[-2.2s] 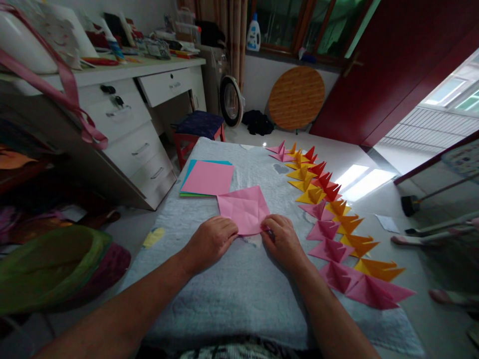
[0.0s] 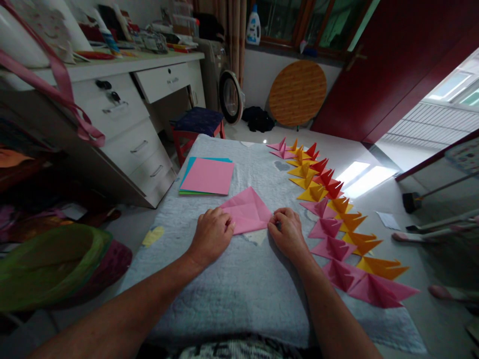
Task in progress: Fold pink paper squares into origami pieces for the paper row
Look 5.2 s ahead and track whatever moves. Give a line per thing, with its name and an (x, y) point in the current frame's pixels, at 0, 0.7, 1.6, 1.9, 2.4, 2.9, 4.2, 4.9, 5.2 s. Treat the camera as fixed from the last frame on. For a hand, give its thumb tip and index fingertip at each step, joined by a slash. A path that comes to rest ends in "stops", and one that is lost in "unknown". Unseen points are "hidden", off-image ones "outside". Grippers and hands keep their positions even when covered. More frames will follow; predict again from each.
left hand: (232, 223)/(229, 228) (231, 221)/(227, 227) (232, 221)/(227, 226) (231, 221)/(227, 227) (232, 221)/(227, 227) (230, 221)/(229, 218) (241, 236)/(255, 227) (256, 258)/(258, 229) (254, 257)/(257, 229)

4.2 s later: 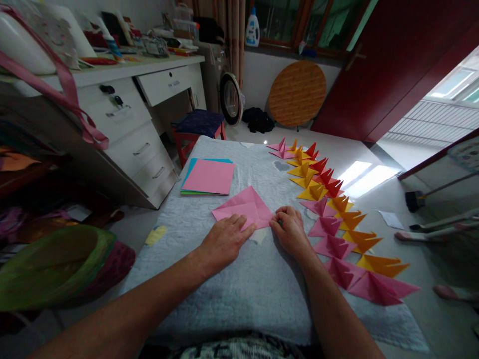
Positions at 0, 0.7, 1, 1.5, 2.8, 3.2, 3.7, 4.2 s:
left hand: (241, 235)/(256, 226) (256, 257)/(258, 228) (255, 256)/(258, 228) (254, 255)/(257, 228) (259, 260)/(265, 231) stops
right hand: (273, 221)/(273, 225) (274, 220)/(274, 226) (279, 219)/(280, 224) (284, 226)/(279, 220) (273, 224)/(272, 226) (273, 223)/(271, 225) stops

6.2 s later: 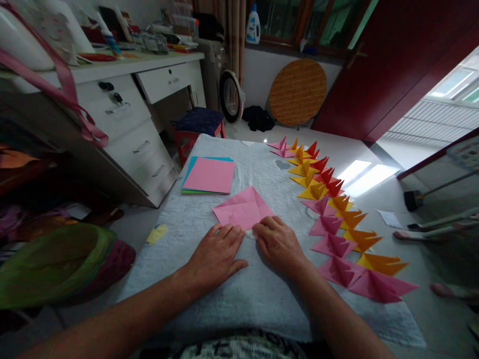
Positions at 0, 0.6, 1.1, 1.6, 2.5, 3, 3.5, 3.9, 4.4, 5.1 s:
left hand: (247, 261)/(246, 233) (234, 258)/(230, 239) (231, 259)/(229, 240) (232, 232)/(228, 235) (230, 231)/(237, 206) (230, 234)/(243, 232) (225, 227)/(237, 227) (231, 230)/(242, 226) (232, 231)/(241, 232) (224, 232)/(231, 229)
right hand: (257, 235)/(254, 236) (247, 252)/(244, 228) (270, 243)/(271, 227) (286, 227)/(282, 230) (276, 218)/(273, 218) (276, 216)/(276, 216) (273, 222)/(266, 214) (271, 221)/(265, 222) (272, 221)/(267, 210) (274, 218)/(267, 217)

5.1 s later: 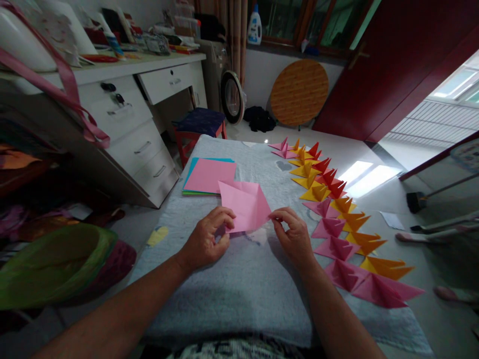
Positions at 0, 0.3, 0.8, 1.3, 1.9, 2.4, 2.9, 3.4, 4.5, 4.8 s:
creased pink paper square: (244, 206) (244, 205) (241, 207) (245, 206) (253, 212) (252, 211) stops
left hand: (225, 235)/(232, 232) (230, 229)/(233, 228) (225, 228)/(231, 227) (223, 235)/(236, 218) (231, 229)/(236, 229) (227, 226)/(230, 227) (229, 223)/(227, 224) (224, 218)/(222, 222) stops
right hand: (276, 220)/(269, 220) (272, 224)/(265, 224) (279, 223)/(267, 218) (273, 220)/(265, 219) (253, 241)/(250, 236) (254, 234)/(250, 240) (260, 224)/(261, 233) (262, 223)/(262, 226) (261, 222)/(256, 223) (248, 234)/(244, 227)

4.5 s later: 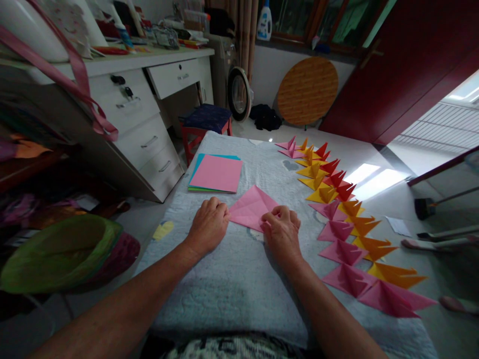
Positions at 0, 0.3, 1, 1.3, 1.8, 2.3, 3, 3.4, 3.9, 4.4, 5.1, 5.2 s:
left hand: (228, 214)/(226, 219) (228, 214)/(226, 219) (217, 210)/(215, 214) (220, 208)/(224, 209) (237, 239)/(246, 225) (244, 250)/(242, 223) (232, 233)/(240, 211) (239, 240)/(246, 232) (237, 239)/(239, 233) (237, 234)/(239, 232) (236, 226)/(244, 228) (229, 226)/(238, 229)
right hand: (267, 221)/(261, 223) (253, 233)/(249, 226) (239, 249)/(241, 224) (239, 249)/(241, 224) (241, 248)/(244, 226) (242, 249)/(244, 223) (242, 249)/(244, 225) (249, 253)/(251, 228) (267, 259)/(268, 234) (277, 234)/(278, 231) (266, 240)/(261, 219) (274, 240)/(266, 213)

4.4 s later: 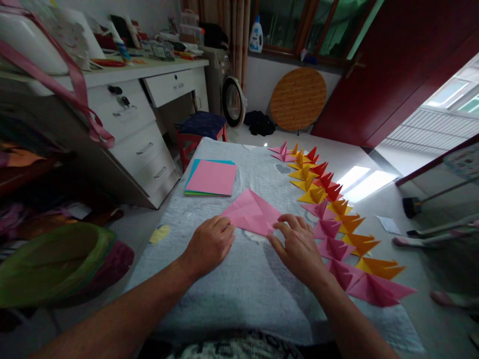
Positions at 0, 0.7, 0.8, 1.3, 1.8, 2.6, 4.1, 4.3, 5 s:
left hand: (232, 235)/(235, 233) (231, 227)/(239, 228) (224, 227)/(233, 229) (221, 217)/(230, 215) (231, 229)/(240, 228) (227, 229)/(233, 231) (222, 225)/(226, 226) (217, 225)/(225, 216) (226, 222)/(230, 221)
right hand: (271, 233)/(272, 230) (260, 239)/(255, 220) (268, 240)/(260, 214) (275, 231)/(268, 230) (260, 233)/(258, 240) (254, 242)/(247, 240) (255, 234)/(253, 240) (253, 238)/(252, 242) (252, 248)/(248, 243)

